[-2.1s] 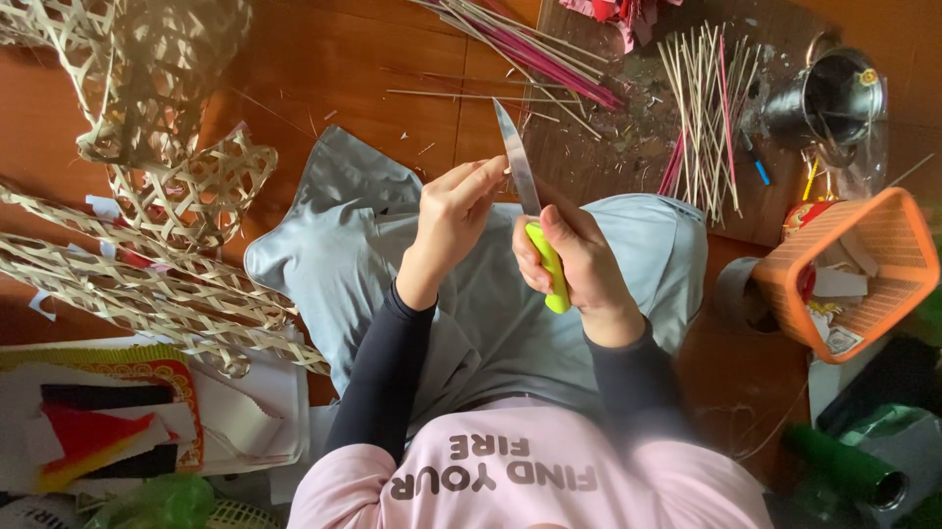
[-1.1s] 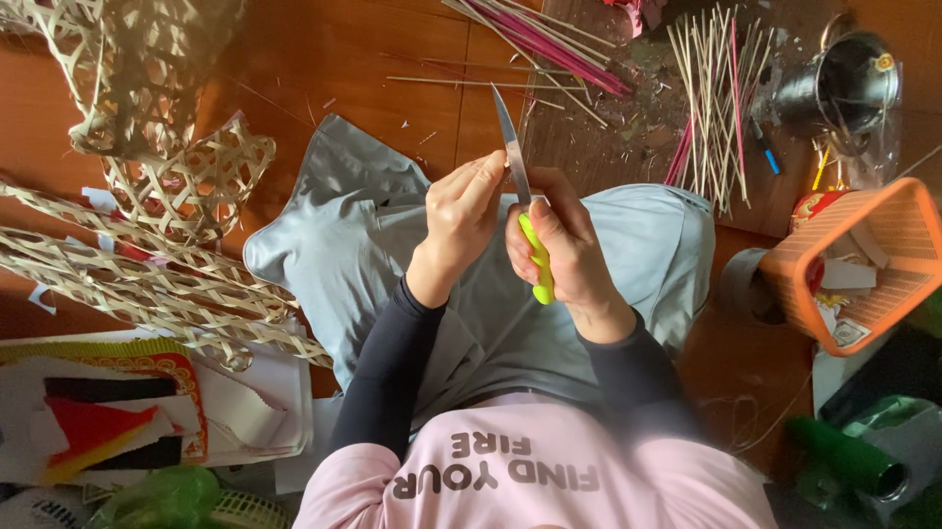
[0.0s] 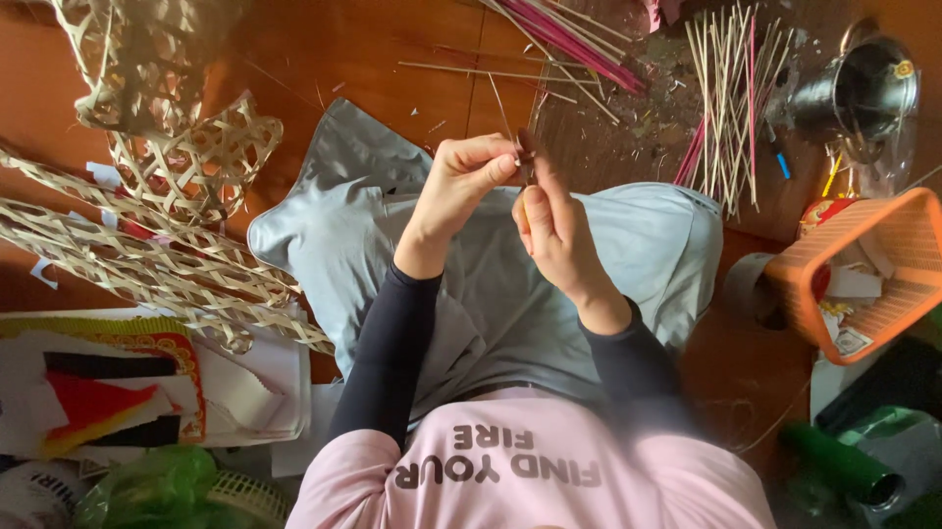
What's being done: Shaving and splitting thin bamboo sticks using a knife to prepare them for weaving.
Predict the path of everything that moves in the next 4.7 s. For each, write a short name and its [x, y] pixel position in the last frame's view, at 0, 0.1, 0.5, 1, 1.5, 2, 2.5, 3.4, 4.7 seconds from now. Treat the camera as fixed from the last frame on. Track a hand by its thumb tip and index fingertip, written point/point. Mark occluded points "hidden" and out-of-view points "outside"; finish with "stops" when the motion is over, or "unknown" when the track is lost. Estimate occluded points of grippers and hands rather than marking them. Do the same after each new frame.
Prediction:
knife with lime-green handle: [518, 165] [519, 178] [506, 166] [487, 165] [476, 203] [515, 173] [735, 148] [541, 87] [513, 200]
pale bamboo stick: [520, 159] [518, 166] [506, 147] [486, 129] [474, 111] [367, 94] [736, 106] hidden hidden
pale bamboo stick: [493, 73] [493, 73] [493, 73] [493, 73] [493, 73] [493, 73] [493, 73] [448, 42] [486, 172]
left hand: [509, 161]/[524, 158] [503, 162]/[520, 161] [489, 142]/[501, 151] [472, 121]/[444, 89] [470, 121]/[466, 111] [373, 92]/[379, 93] [399, 94]/[399, 76] [399, 105]/[403, 97] [490, 177]/[489, 158]
right hand: [532, 187]/[521, 136] [531, 186]/[516, 137] [520, 170]/[491, 150] [494, 162]/[476, 136] [473, 181]/[470, 165] [513, 153]/[499, 145] [734, 154]/[732, 154] [527, 78]/[540, 88] [530, 210]/[503, 164]

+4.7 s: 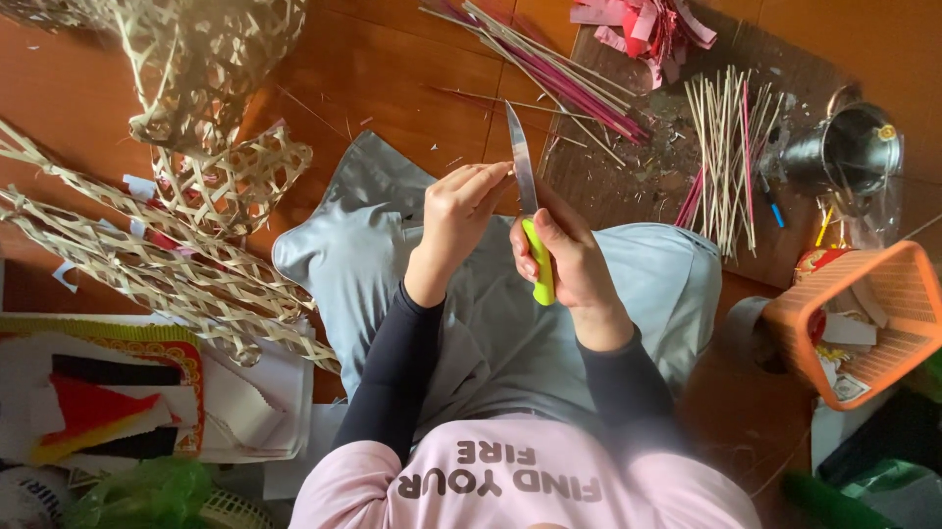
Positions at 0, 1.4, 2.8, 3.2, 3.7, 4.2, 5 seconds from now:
knife with lime-green handle: [528, 204] [527, 208] [514, 201] [511, 204] [508, 212] [505, 215] [504, 229]
pale bamboo stick: [509, 170] [507, 182] [514, 190] [519, 187] [526, 194] [525, 193] [571, 205]
left hand: [506, 184]/[507, 166] [502, 193]/[508, 171] [497, 189]/[512, 185] [500, 193]/[504, 203] [499, 201]/[489, 215] [490, 198]/[479, 219] [487, 213]/[475, 232]
right hand: [544, 212]/[519, 172] [539, 213]/[518, 194] [527, 204]/[500, 202] [524, 208]/[495, 203] [528, 215]/[500, 193] [519, 219]/[491, 227] [519, 233]/[486, 233]

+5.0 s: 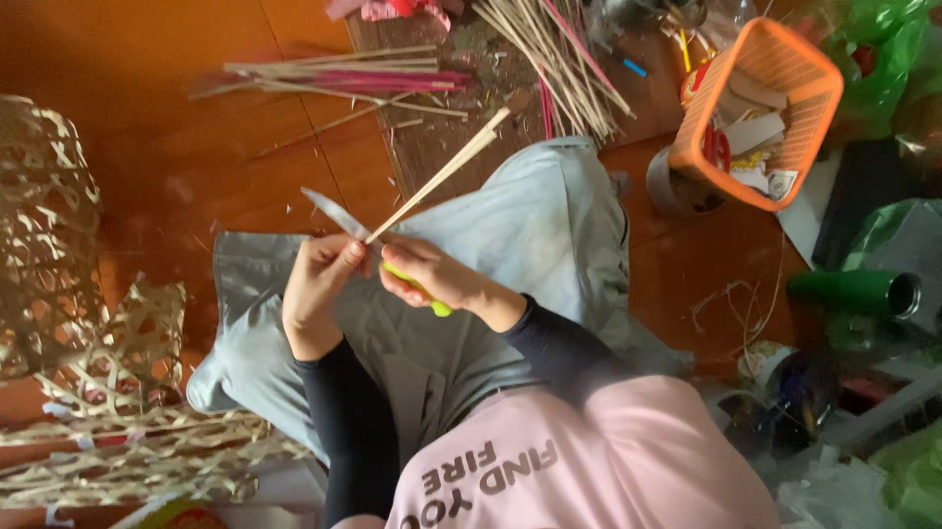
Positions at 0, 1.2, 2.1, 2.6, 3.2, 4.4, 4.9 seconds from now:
knife with lime-green handle: [375, 248] [377, 238] [588, 71] [436, 55] [441, 155] [385, 254] [385, 260]
pale bamboo stick: [424, 188] [225, 179] [566, 18] hidden hidden hidden hidden
pink bamboo stick: hidden hidden hidden hidden [323, 135] [361, 242] [365, 248]
left hand: [361, 240]/[366, 259] [328, 212]/[323, 211] [304, 205]/[302, 196] [313, 198]/[301, 190] [288, 183]/[276, 168] [366, 246]/[367, 232] [362, 250]/[378, 249]
right hand: [388, 245]/[364, 260] [371, 226]/[377, 239] [579, 77]/[592, 76] [429, 62]/[435, 58] [427, 171]/[428, 167] [390, 251]/[370, 251] [392, 261]/[371, 255]

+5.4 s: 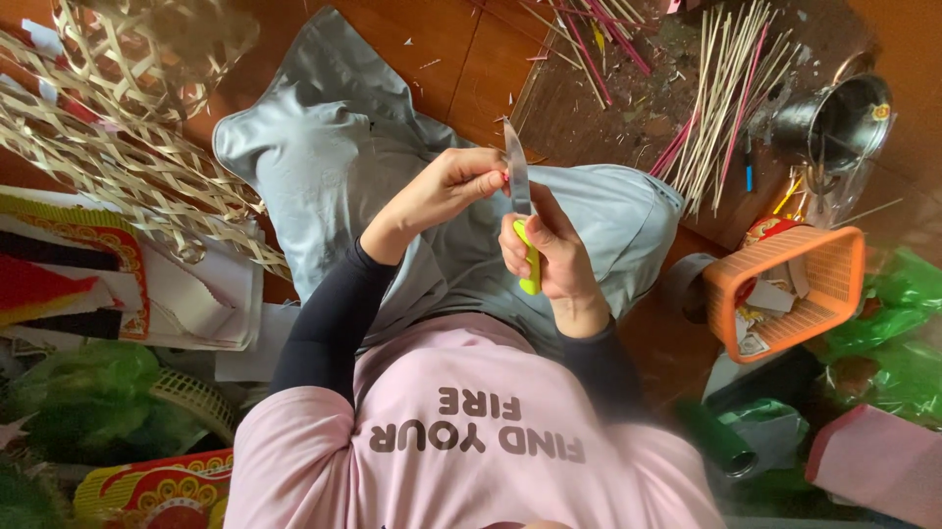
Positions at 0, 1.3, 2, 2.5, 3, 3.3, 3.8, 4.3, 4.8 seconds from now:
knife with lime-green handle: [523, 207] [579, 203] [619, 185] [566, 188] [603, 175] [560, 163] [576, 167] [538, 164] [518, 160]
pink bamboo stick: [503, 176] [490, 161] [496, 152] [514, 173] [550, 170] [563, 171] [646, 172] [661, 150] [676, 133]
left hand: [507, 182]/[505, 192] [548, 190]/[545, 189] [539, 161]/[539, 157] [554, 185]/[549, 175] [531, 172]/[528, 167] [545, 169]/[539, 167] [524, 173]/[535, 160] [516, 168]/[513, 167] [490, 167]/[494, 159]
right hand: [538, 220]/[513, 182] [605, 215]/[558, 153] [638, 203]/[619, 134] [595, 194]/[557, 139] [626, 187]/[596, 121] [571, 175]/[551, 132] [594, 172]/[562, 129] [551, 164]/[523, 170] [534, 153]/[507, 158]

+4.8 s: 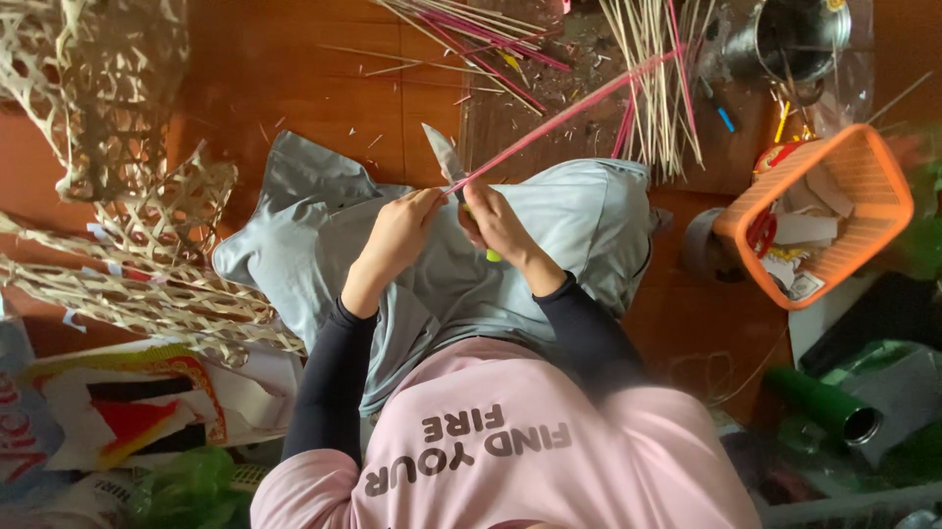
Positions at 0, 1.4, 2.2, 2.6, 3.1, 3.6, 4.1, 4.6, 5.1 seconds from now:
knife with lime-green handle: [462, 193] [501, 55] [428, 180] [447, 197] [431, 187] [508, 157] [398, 207] stops
pink bamboo stick: [562, 118] [731, 32] hidden hidden hidden hidden hidden hidden hidden
dark red bamboo stick: hidden hidden [380, 156] [377, 172] [403, 183] [404, 202] [368, 184] [378, 183] [381, 187]
left hand: [438, 207]/[441, 200] [461, 210]/[460, 201] [352, 141]/[341, 132] [378, 178]/[372, 168] [401, 192]/[397, 182] [365, 179]/[368, 163] [371, 186]/[365, 177] [384, 190]/[374, 180] [386, 193]/[375, 183]
right hand: [469, 182]/[457, 195] [483, 59]/[480, 45] [411, 182]/[420, 178] [463, 197]/[442, 208] [443, 204]/[433, 197] [514, 156]/[506, 151] [410, 217]/[388, 173] [408, 216]/[384, 180] [417, 210]/[392, 188]

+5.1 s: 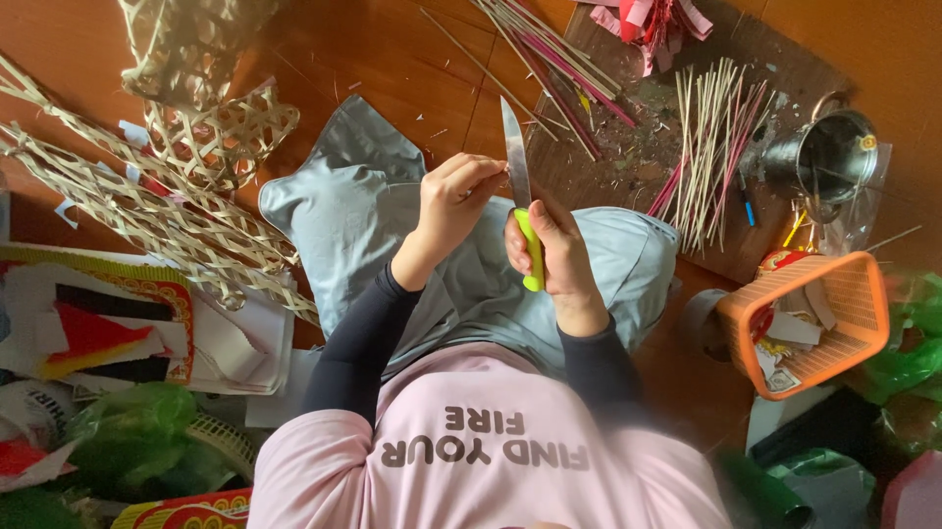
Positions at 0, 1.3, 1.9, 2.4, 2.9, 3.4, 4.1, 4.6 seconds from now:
knife with lime-green handle: [521, 197] [532, 205] [525, 205] [521, 207] [522, 209] [524, 207] [515, 228] [519, 237]
dark red bamboo stick: [503, 169] [490, 156] [500, 163] [504, 165] [507, 174] [510, 178] [475, 181] [472, 189]
left hand: [504, 177]/[501, 164] [488, 161]/[487, 148] [496, 178]/[504, 160] [493, 181]/[503, 164] [497, 185]/[507, 168] [496, 190]/[510, 175] [479, 202]/[477, 198] [477, 209]/[478, 203]
right hand: [541, 202]/[512, 173] [551, 212]/[531, 165] [539, 205]/[510, 170] [534, 209]/[510, 179] [535, 208]/[520, 188] [538, 205]/[526, 199] [532, 227]/[509, 209] [532, 233]/[508, 226]

